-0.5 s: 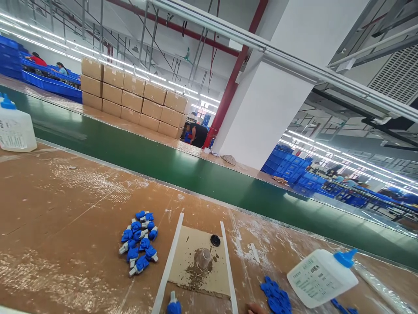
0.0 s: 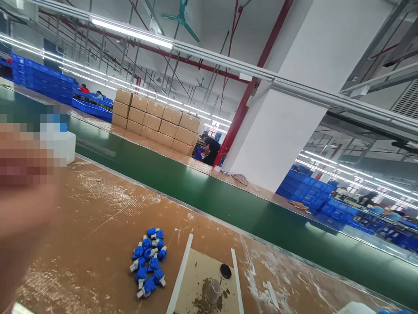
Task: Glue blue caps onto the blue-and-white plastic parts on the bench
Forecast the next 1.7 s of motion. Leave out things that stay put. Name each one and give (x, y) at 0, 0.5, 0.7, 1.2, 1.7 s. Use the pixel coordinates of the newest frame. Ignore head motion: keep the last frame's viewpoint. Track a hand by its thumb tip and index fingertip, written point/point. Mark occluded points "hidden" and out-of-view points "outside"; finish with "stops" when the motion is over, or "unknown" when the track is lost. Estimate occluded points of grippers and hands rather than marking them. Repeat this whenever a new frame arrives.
blue-and-white plastic part: hidden (155, 228) (153, 222) (166, 217) (196, 290)
small blue cap: hidden (227, 297) (221, 290) (228, 291) (205, 293)

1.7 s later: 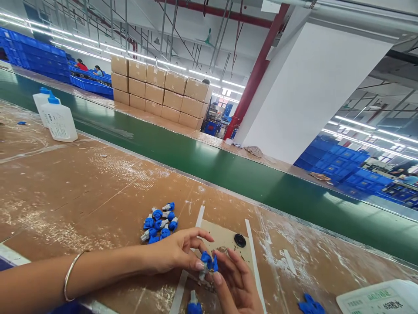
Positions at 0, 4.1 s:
left hand: (204, 270)/(213, 243) (219, 267)/(221, 255)
right hand: (221, 274)/(227, 253) (225, 275)/(234, 259)

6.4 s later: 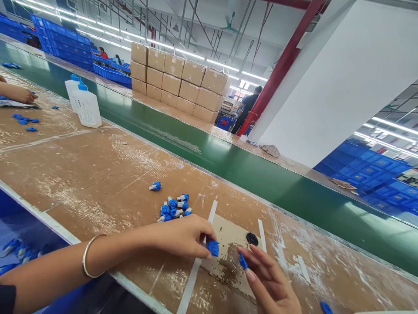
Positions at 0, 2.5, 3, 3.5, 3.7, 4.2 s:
blue-and-white plastic part: hidden (185, 194) (201, 202) (213, 235) (215, 245) (219, 253)
small blue cap: hidden hidden hidden hidden (250, 259) (239, 258)
left hand: (210, 258)/(214, 252) (187, 196)/(188, 196) (205, 201)/(205, 200) (222, 233)/(223, 232) (223, 248)/(226, 243) (226, 255)/(226, 248)

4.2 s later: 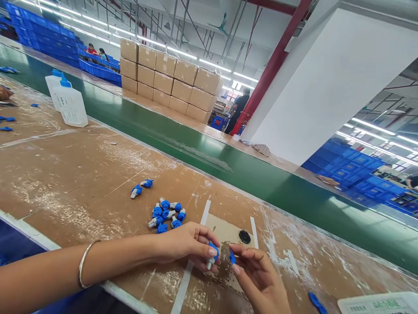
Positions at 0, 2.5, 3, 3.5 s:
blue-and-white plastic part: hidden (182, 198) (203, 231) (209, 251)
small blue cap: hidden hidden (236, 258) (223, 254)
left hand: (219, 255)/(219, 248) (185, 204)/(189, 197) (209, 225)/(212, 227) (210, 257)/(220, 233)

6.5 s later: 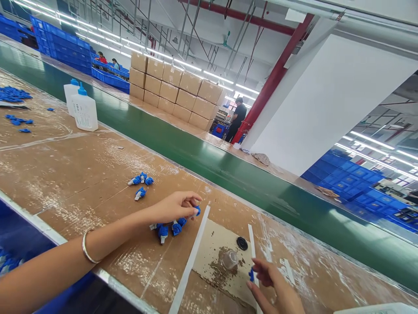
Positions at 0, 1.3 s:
blue-and-white plastic part: (197, 210) (212, 249)
small blue cap: (251, 275) (219, 251)
left hand: (197, 211)/(201, 202) (216, 248)/(218, 233)
right hand: (251, 275)/(251, 258) (218, 255)/(225, 238)

